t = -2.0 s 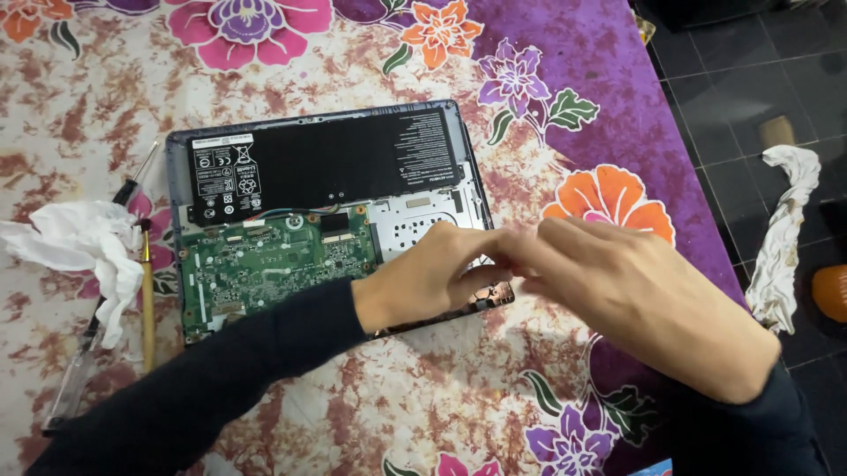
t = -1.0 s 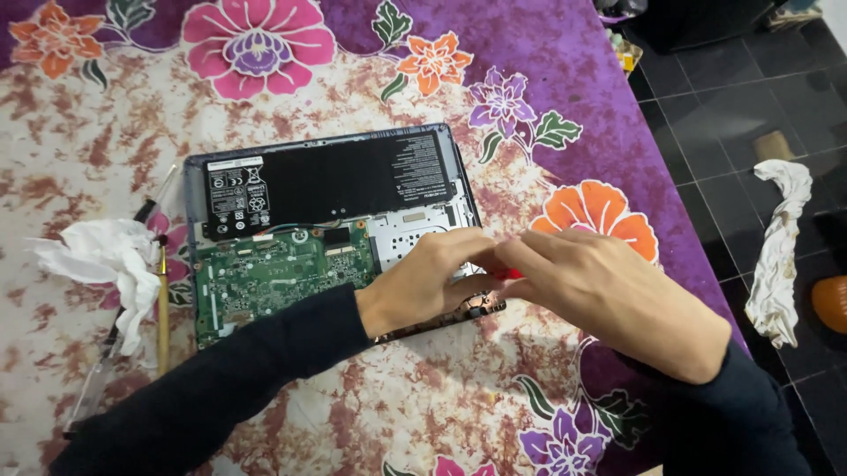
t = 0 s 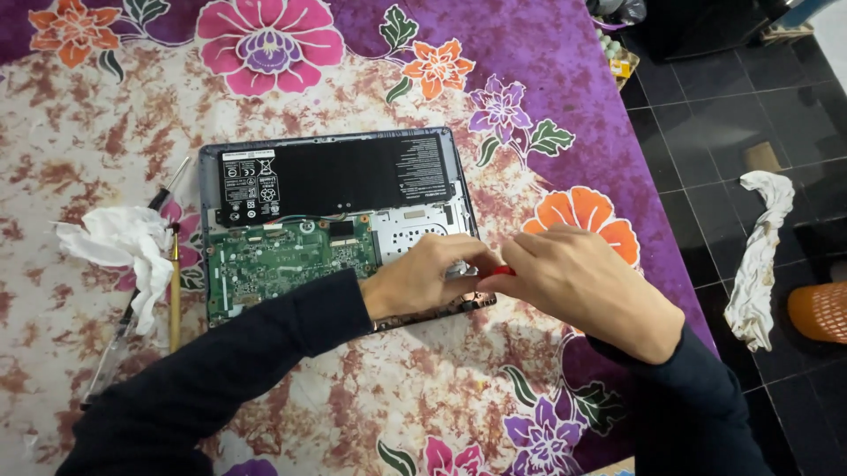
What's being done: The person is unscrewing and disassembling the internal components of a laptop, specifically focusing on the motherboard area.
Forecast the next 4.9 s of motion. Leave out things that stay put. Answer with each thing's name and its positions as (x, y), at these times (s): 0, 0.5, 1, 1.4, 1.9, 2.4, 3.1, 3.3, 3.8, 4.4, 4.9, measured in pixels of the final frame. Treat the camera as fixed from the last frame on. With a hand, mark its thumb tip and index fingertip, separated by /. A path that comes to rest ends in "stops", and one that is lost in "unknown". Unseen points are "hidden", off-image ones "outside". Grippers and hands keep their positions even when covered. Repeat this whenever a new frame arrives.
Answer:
red-handled screwdriver: (502, 271) (502, 265) (495, 265) (498, 268) (491, 265) (491, 253) (501, 234) (501, 235) (498, 233) (504, 231) (512, 234)
left hand: (492, 285)/(498, 271) (496, 278)/(501, 268) (490, 270)/(501, 261) (492, 293)/(494, 265) (489, 275)/(502, 218) (480, 269)/(492, 202) (460, 236)/(475, 230) (469, 248)/(474, 233) (469, 246)/(468, 232) (464, 231)/(480, 233) (475, 251)/(487, 230)
right hand: (485, 290)/(521, 271) (491, 279)/(519, 264) (494, 278)/(514, 272) (488, 288)/(519, 258) (528, 276)/(475, 235) (497, 273)/(474, 237) (513, 235)/(551, 233) (515, 233)/(552, 230) (505, 244)/(515, 204) (517, 232)/(511, 222) (528, 239)/(522, 227)

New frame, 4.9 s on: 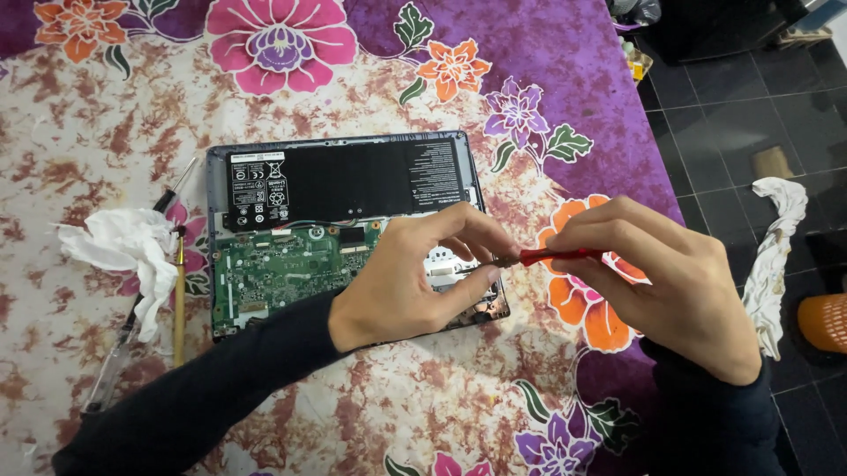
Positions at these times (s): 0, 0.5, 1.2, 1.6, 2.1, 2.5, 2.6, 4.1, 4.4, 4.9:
red-handled screwdriver: (537, 255) (540, 262) (535, 264) (529, 274) (533, 270) (543, 264) (544, 269) (573, 245) (562, 241) (555, 238)
left hand: (498, 273)/(513, 252) (497, 266)/(499, 257) (502, 272)/(505, 260) (504, 283)/(504, 279) (494, 262)/(501, 266) (488, 240)/(492, 251) (498, 264)/(495, 267) (467, 219)/(487, 209) (461, 211)/(473, 199) (460, 210)/(478, 191)
right hand: (555, 261)/(549, 249) (538, 281)/(549, 255) (538, 277)/(560, 270) (536, 291)/(544, 274) (536, 286)/(544, 273) (552, 272)/(566, 263) (552, 280)/(564, 268) (573, 255)/(613, 248) (567, 250)/(597, 247) (557, 253)/(586, 243)

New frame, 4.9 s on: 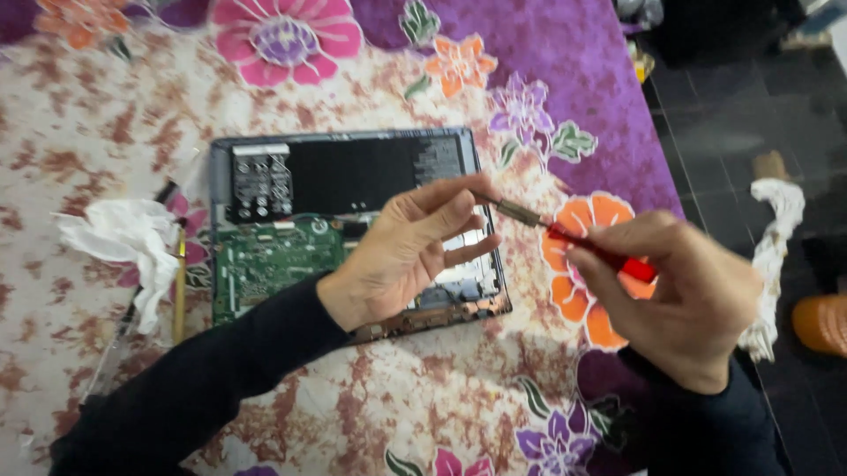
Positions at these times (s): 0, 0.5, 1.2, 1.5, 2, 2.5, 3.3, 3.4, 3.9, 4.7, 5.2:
red-handled screwdriver: (564, 235) (535, 278) (518, 277) (518, 276) (516, 279) (516, 277) (510, 286) (514, 286) (532, 284) (543, 277) (546, 271)
left hand: (468, 206)/(486, 188) (468, 283)/(489, 284) (484, 287)/(478, 284) (476, 285)/(484, 285) (494, 286)/(471, 284) (494, 285)/(471, 285) (528, 325)/(525, 268) (530, 303)/(517, 276) (527, 298)/(542, 273) (524, 294)/(532, 251) (525, 290)/(536, 271)
right hand: (566, 251)/(595, 241) (541, 289)/(552, 283) (518, 288)/(537, 286) (521, 290)/(536, 285) (520, 287)/(539, 287) (525, 285)/(545, 289) (523, 297)/(522, 291) (486, 299)/(542, 286) (549, 298)/(558, 300) (549, 285)/(554, 263) (554, 279)/(545, 257)

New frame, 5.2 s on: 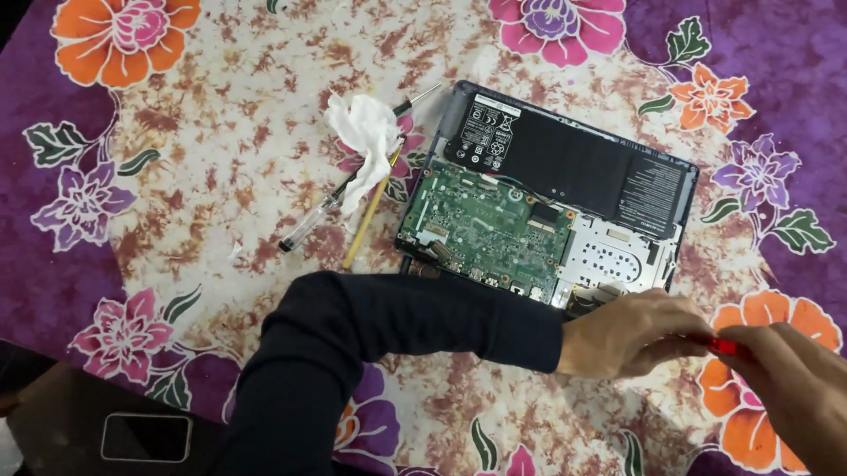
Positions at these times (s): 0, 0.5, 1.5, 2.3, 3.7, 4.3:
red-handled screwdriver: (720, 346) (726, 349) (728, 336) (729, 329) hidden (716, 344)
left hand: (695, 353)/(717, 341) (695, 352)/(711, 341) (734, 356)/(719, 336) (706, 336)/(756, 319) (703, 354)/(813, 311) (745, 357)/(799, 311)
right hand: (725, 359)/(726, 333) (703, 364)/(737, 342) (685, 351)/(766, 359) (746, 370)/(727, 310) (756, 382)/(720, 335) (753, 374)/(726, 332)

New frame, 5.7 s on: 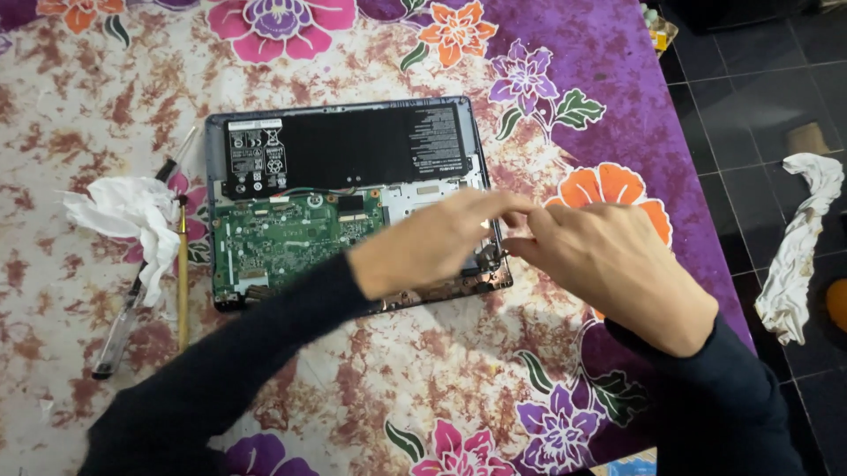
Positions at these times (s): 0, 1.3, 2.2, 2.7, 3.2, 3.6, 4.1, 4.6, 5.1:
red-handled screwdriver: hidden (322, 231) (251, 307) (243, 324) (240, 323) (250, 314) (248, 319) (264, 299) (255, 310)
left hand: (478, 224)/(536, 214) (247, 281)/(266, 202) (262, 282)/(267, 206) (258, 257)/(277, 210) (259, 202)/(216, 146) (274, 217)/(220, 194) (271, 219)/(222, 196) (213, 298)/(222, 261) (228, 314)/(196, 272)
right hand: (519, 242)/(546, 223) (336, 244)/(323, 249) (245, 316)/(240, 293) (240, 319)/(251, 291) (236, 313)/(246, 285) (242, 325)/(240, 287) (230, 332)/(248, 294) (256, 315)/(243, 280) (237, 320)/(241, 284)

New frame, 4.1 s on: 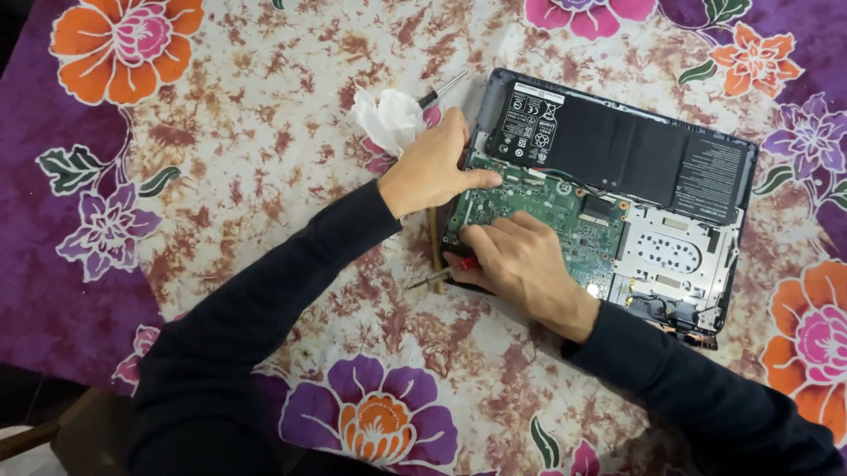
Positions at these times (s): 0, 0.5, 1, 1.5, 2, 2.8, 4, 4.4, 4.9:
red-handled screwdriver: (462, 266) (482, 253) (473, 260) (499, 224) (508, 204) (499, 209) (547, 205) (564, 195) (572, 188)
left hand: (503, 181)/(464, 142) (453, 236)/(477, 206) (449, 253)/(447, 206) (443, 227)/(456, 187) (491, 210)/(499, 191) (483, 206)/(480, 205) (469, 177)/(471, 168) (466, 186)/(463, 177) (485, 207)/(476, 179)
right hand: (446, 271)/(468, 243) (466, 264)/(473, 228) (452, 262)/(470, 231) (507, 236)/(495, 218) (523, 212)/(502, 202) (511, 216)/(493, 205) (557, 219)/(541, 197) (568, 201)/(571, 188) (598, 181)/(584, 179)

